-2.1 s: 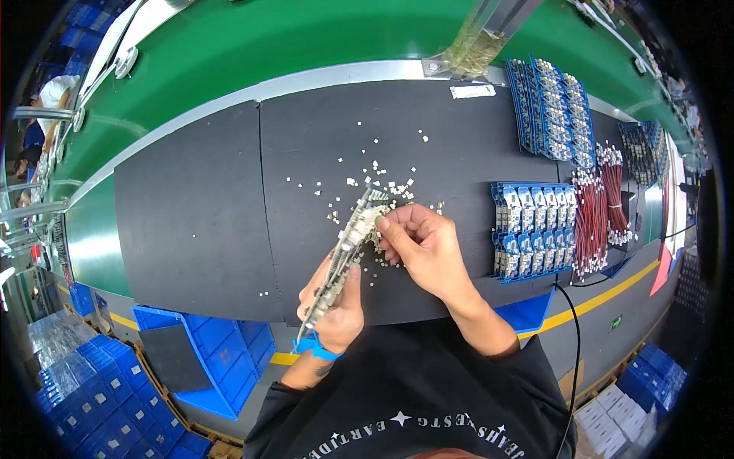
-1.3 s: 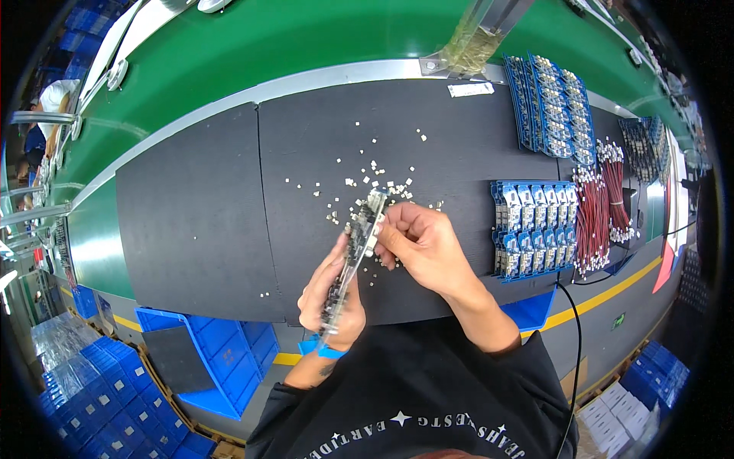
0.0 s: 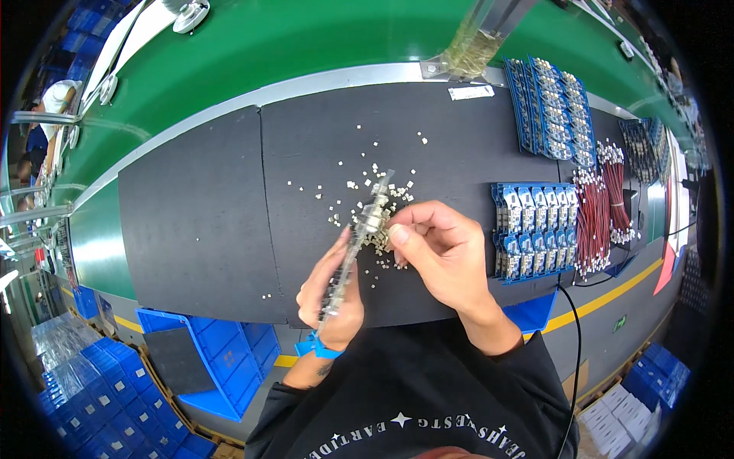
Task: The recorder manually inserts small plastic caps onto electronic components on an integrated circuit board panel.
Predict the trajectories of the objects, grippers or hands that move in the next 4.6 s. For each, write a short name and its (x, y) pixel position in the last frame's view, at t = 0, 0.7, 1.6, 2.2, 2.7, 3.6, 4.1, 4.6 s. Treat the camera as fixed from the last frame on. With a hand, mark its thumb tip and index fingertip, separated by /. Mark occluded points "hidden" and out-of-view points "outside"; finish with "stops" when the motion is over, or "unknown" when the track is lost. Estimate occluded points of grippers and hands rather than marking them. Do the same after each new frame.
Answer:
blue circuit board panel: (357, 249) (375, 258) (374, 253) (295, 217) (332, 232) (350, 225) (345, 220) (362, 222)
left hand: (347, 266)/(338, 249) (373, 273)/(356, 246) (366, 270)/(357, 248) (316, 251)/(297, 227) (354, 280)/(331, 245) (354, 267)/(338, 239) (346, 261)/(337, 235) (353, 259)/(346, 231)
right hand: (396, 229)/(390, 224) (415, 231)/(411, 231) (407, 224)/(398, 225) (422, 245)/(422, 246) (377, 256)/(377, 261) (369, 257)/(373, 246) (364, 261)/(365, 253) (366, 269)/(367, 260)

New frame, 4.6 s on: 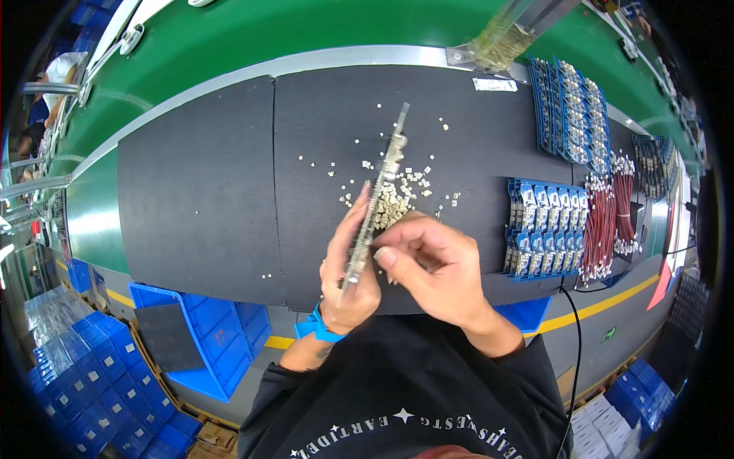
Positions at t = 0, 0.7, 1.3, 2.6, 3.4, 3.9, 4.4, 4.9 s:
blue circuit board panel: (376, 204) (374, 203) (309, 211) (363, 249) (371, 247) (377, 243) (383, 242) (375, 242)
left hand: (364, 243)/(359, 212) (385, 256)/(370, 213) (304, 254)/(282, 222) (364, 271)/(348, 250) (367, 269)/(358, 248) (368, 267)/(362, 245) (375, 262)/(360, 237) (370, 260)/(357, 234)
right hand: (382, 254)/(383, 244) (373, 270)/(371, 260) (401, 219)/(407, 208) (403, 207)/(411, 191) (407, 196)/(415, 176) (407, 209)/(415, 182) (419, 203)/(425, 176) (418, 205)/(422, 179)

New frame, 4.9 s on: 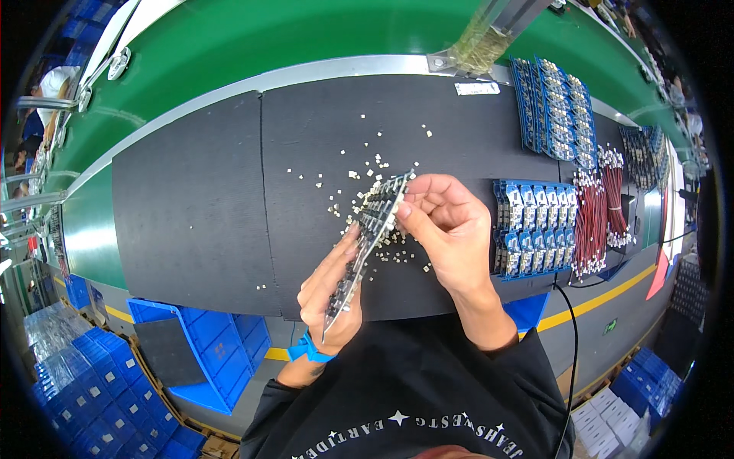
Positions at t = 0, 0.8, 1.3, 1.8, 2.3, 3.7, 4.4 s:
blue circuit board panel: (364, 249) (371, 248) (372, 248) (302, 216) (339, 233) (358, 240) (366, 237)
left hand: (359, 267)/(345, 243) (361, 270)/(358, 243) (356, 266)/(349, 244) (313, 266)/(279, 224) (354, 282)/(332, 236) (360, 273)/(350, 250) (363, 271)/(357, 243)
right hand: (402, 211)/(405, 186) (417, 206)/(422, 170) (417, 207)/(421, 173) (395, 226)/(399, 237) (380, 244)/(387, 234) (377, 251)/(382, 232) (368, 254)/(374, 230)

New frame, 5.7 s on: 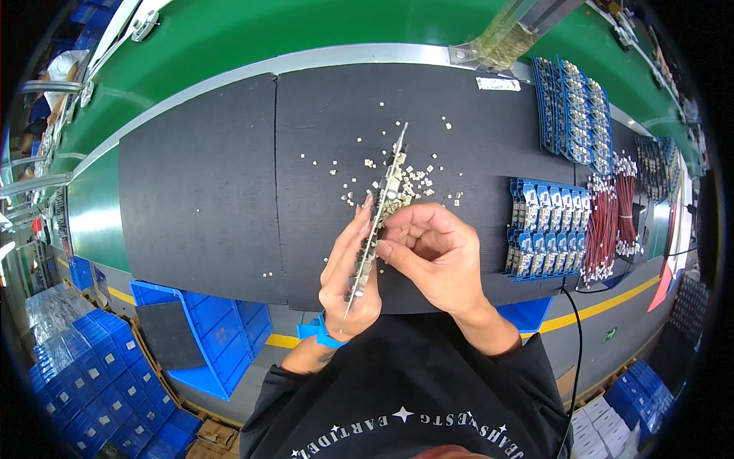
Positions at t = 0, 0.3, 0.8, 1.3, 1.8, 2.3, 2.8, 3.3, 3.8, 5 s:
blue circuit board panel: (376, 224) (383, 223) (382, 222) (385, 217) (383, 219) (336, 205) (388, 210) (525, 271) (559, 235) (554, 229)
left hand: (370, 259)/(365, 228) (372, 254)/(369, 222) (373, 258)/(371, 224) (374, 251)/(364, 214) (371, 257)/(367, 220) (353, 248)/(330, 214) (383, 251)/(383, 215) (469, 304)/(495, 253) (517, 296)/(520, 215) (501, 300)/(513, 251)
right hand: (385, 251)/(389, 219) (384, 257)/(386, 225) (387, 249)/(390, 218) (389, 265)/(390, 231) (396, 258)/(398, 229) (399, 234)/(400, 220) (417, 208)/(379, 174) (582, 258)/(583, 225) (596, 270)/(595, 257) (605, 156)/(620, 160)

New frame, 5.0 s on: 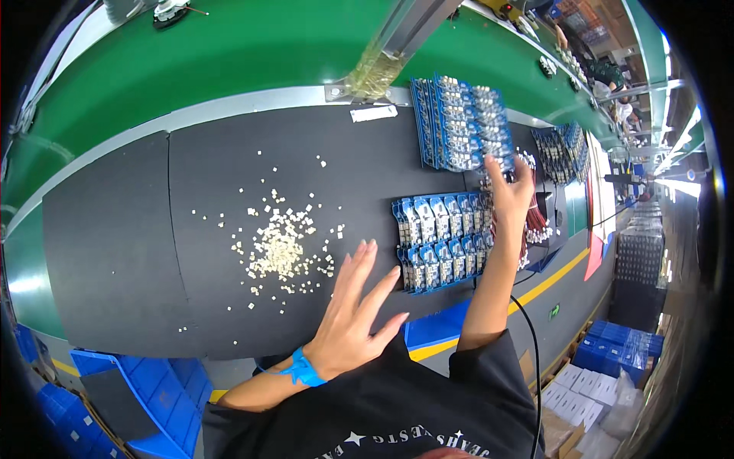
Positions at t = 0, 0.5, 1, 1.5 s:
blue circuit board panel: (476, 125) (345, 278) (253, 250) (252, 289)
left hand: (403, 317)/(399, 271) (280, 288)/(323, 256) (277, 302)/(253, 264) (273, 304)/(253, 288)
right hand: (493, 157)/(513, 157) (370, 221)/(347, 190) (321, 260)/(324, 270) (304, 268)/(308, 260)

